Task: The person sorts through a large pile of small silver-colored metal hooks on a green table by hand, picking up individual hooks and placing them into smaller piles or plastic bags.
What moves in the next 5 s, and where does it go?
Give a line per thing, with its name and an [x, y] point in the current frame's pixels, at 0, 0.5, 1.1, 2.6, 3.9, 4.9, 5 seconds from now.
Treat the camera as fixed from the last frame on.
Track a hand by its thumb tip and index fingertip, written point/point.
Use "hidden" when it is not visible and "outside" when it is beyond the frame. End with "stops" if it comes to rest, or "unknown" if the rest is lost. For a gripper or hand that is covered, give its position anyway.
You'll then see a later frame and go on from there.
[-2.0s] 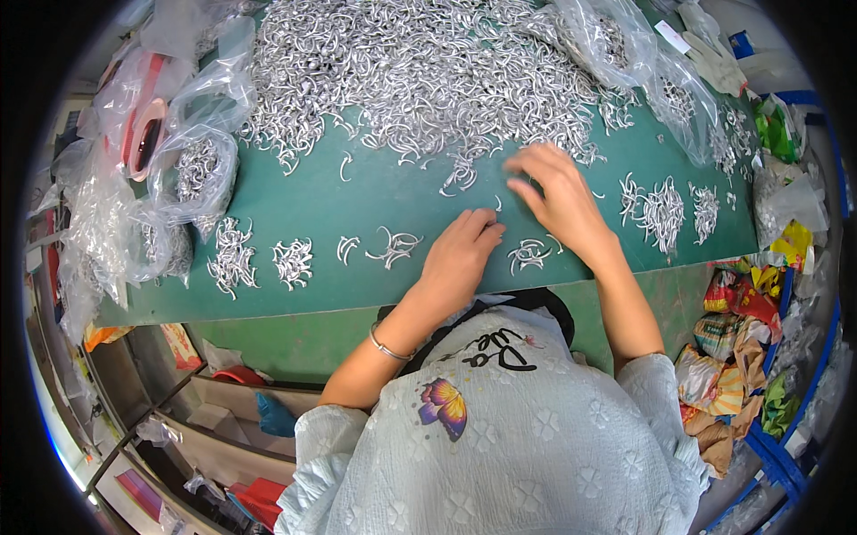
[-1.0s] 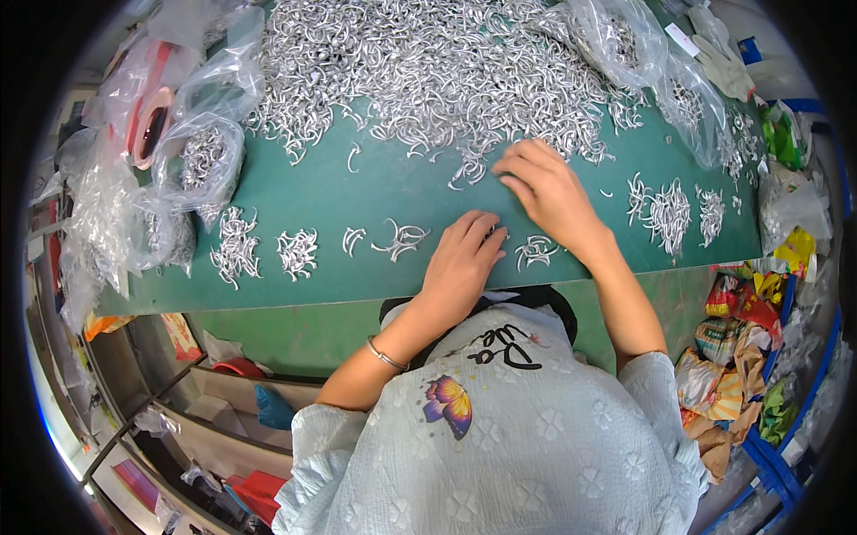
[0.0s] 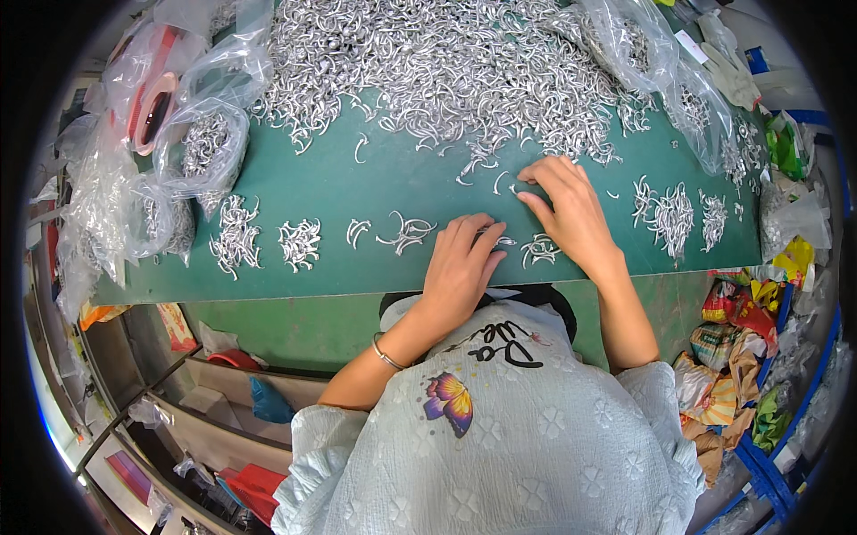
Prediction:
few curved silver hooks: hidden hidden hidden hidden [475, 197] [455, 195] [445, 195]
left hand: [497, 255]/[502, 225] [464, 195]/[463, 184] [501, 237]/[506, 218] [486, 187]/[490, 180] [471, 205]/[471, 185] [457, 204]/[454, 180] [451, 205]/[442, 174]
right hand: [523, 197]/[526, 185] [495, 174]/[501, 169] [488, 172]/[490, 163] [539, 198]/[546, 189] [501, 156]/[503, 146] [477, 162]/[473, 149] [459, 153]/[455, 144]

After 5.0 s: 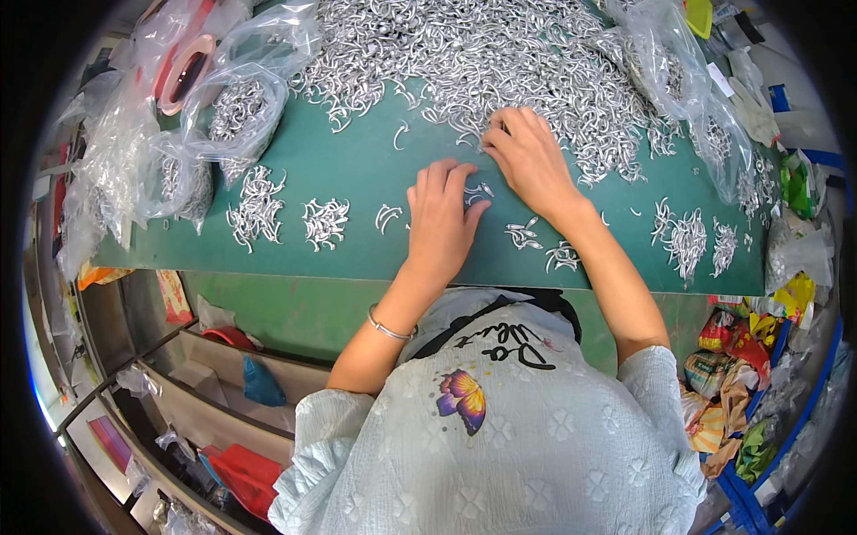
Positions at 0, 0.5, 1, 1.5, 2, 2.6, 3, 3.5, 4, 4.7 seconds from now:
few curved silver hooks: [475, 193] [472, 191] [457, 184] [458, 194] [458, 186] [457, 179] [453, 181] [365, 179] [369, 179] [365, 186]
left hand: [480, 203]/[476, 171] [473, 201]/[467, 184] [462, 191]/[455, 180] [459, 198]/[455, 185] [457, 192]/[455, 179] [456, 189]/[454, 171] [452, 191]/[452, 172] [354, 194]/[352, 176] [356, 176]/[361, 160] [495, 212]/[500, 204]
right hand: [493, 154]/[491, 145] [499, 172]/[500, 160] [491, 207]/[485, 184] [532, 218]/[521, 208] [540, 209]/[539, 197] [565, 185]/[570, 177] [553, 196]/[559, 185] [558, 193]/[562, 183] [560, 193]/[565, 183] [551, 196]/[555, 184]

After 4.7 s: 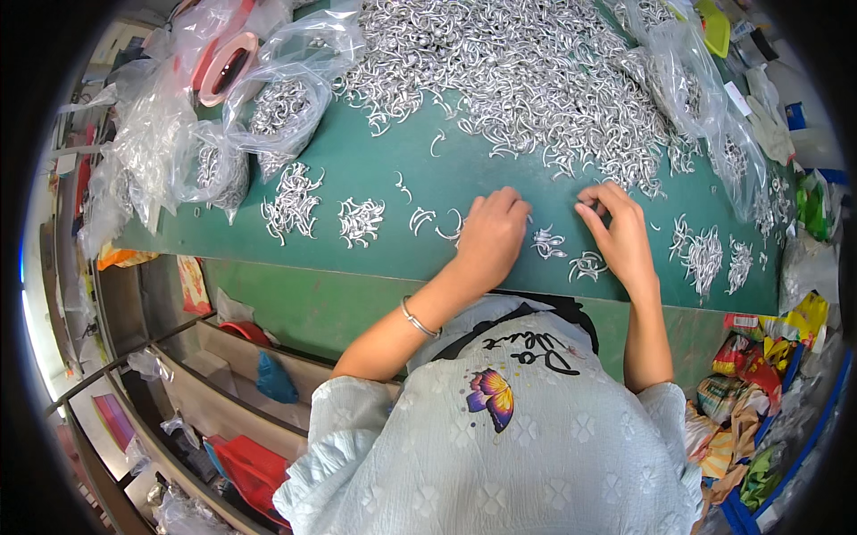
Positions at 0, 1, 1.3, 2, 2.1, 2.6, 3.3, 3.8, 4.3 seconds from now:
handful of silver hooks: hidden hidden hidden [508, 96] [513, 94] [512, 108] [497, 120] [507, 122] [503, 127]
left hand: [523, 222]/[529, 214] [531, 251]/[551, 230] [505, 185]/[522, 147] [524, 128]/[547, 98] [524, 122]/[546, 94] [516, 136]/[534, 123] [477, 92]/[482, 63] [490, 147]/[498, 116] [484, 116]/[490, 107]
right hand: [577, 209]/[582, 198] [533, 167]/[531, 152] [547, 175]/[545, 135] [570, 132]/[580, 104] [572, 124]/[580, 101] [577, 171]/[577, 153] [567, 168]/[563, 142] [534, 167]/[535, 129] [607, 181]/[604, 164]

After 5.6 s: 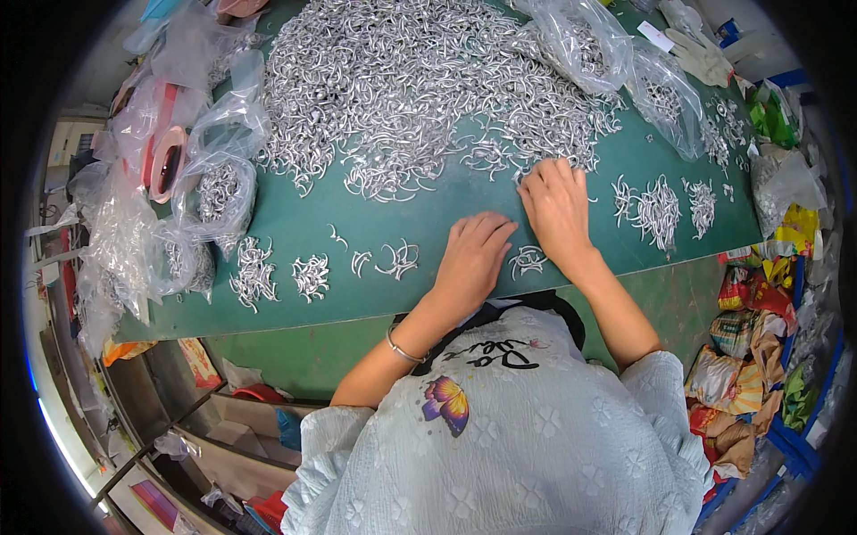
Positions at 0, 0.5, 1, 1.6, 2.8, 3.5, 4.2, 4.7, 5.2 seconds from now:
left hand: [501, 245]/[516, 223] [494, 251]/[506, 236] [484, 238]/[489, 215] [494, 243]/[503, 217] [462, 212]/[463, 195] [459, 215]/[460, 202] [468, 220]/[473, 203] [461, 216]/[461, 203] [439, 204]/[439, 191]
right hand: [521, 190]/[528, 188] [514, 206]/[517, 198] [511, 221]/[513, 214] [526, 205]/[528, 198] [498, 179]/[503, 169] [516, 152]/[518, 145] [488, 191]/[483, 179] [489, 186]/[492, 180] [476, 176]/[479, 169]

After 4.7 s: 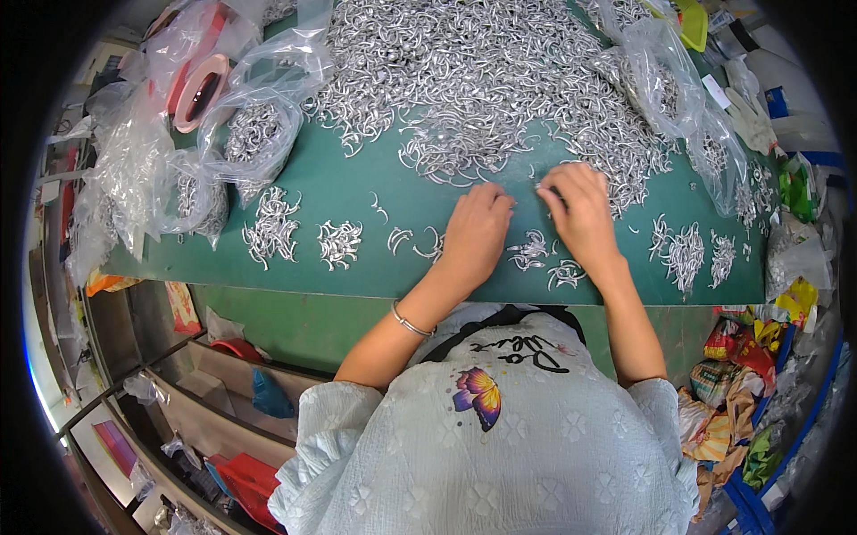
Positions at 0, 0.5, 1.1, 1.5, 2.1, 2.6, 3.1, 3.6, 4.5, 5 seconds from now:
left hand: [507, 215]/[510, 202] [490, 198]/[493, 185] [480, 206]/[486, 195] [392, 213]/[395, 201] [449, 216]/[454, 208] [504, 221]/[516, 212] [516, 251]/[535, 222] [495, 230]/[513, 206] [507, 233]/[511, 218] [505, 215]/[512, 204]
right hand: [543, 192]/[548, 188] [529, 180]/[535, 173] [489, 209]/[492, 196] [484, 211]/[485, 197] [484, 219]/[483, 210] [555, 206]/[554, 191] [546, 244]/[542, 226] [551, 240]/[548, 223] [549, 240]/[545, 231] [555, 223]/[558, 218]

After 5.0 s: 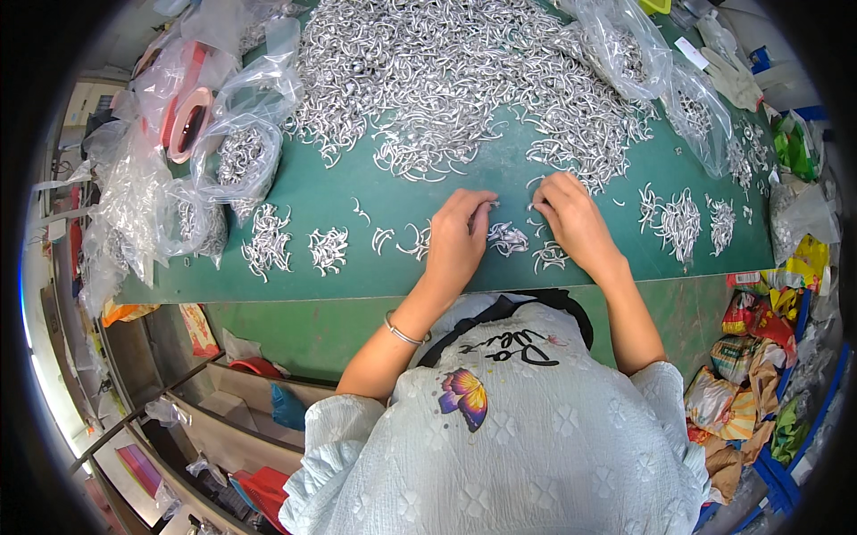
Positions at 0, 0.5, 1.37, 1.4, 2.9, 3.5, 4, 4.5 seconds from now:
small bunch of silver hooks: hidden hidden hidden hidden [530, 194] [518, 210] [512, 212] [378, 210]
left hand: [484, 205]/[489, 193] [503, 204]/[507, 191] [504, 194]/[506, 186] [502, 195]/[504, 187] [504, 220]/[534, 207] [508, 212]/[514, 199] [506, 212]/[510, 199] [382, 213]/[377, 203]
right hand: [536, 207]/[539, 201] [549, 205]/[546, 191] [542, 225]/[541, 210] [542, 223]/[542, 209] [541, 199]/[543, 189] [533, 229]/[537, 220] [535, 229]/[533, 214] [536, 222]/[532, 212]

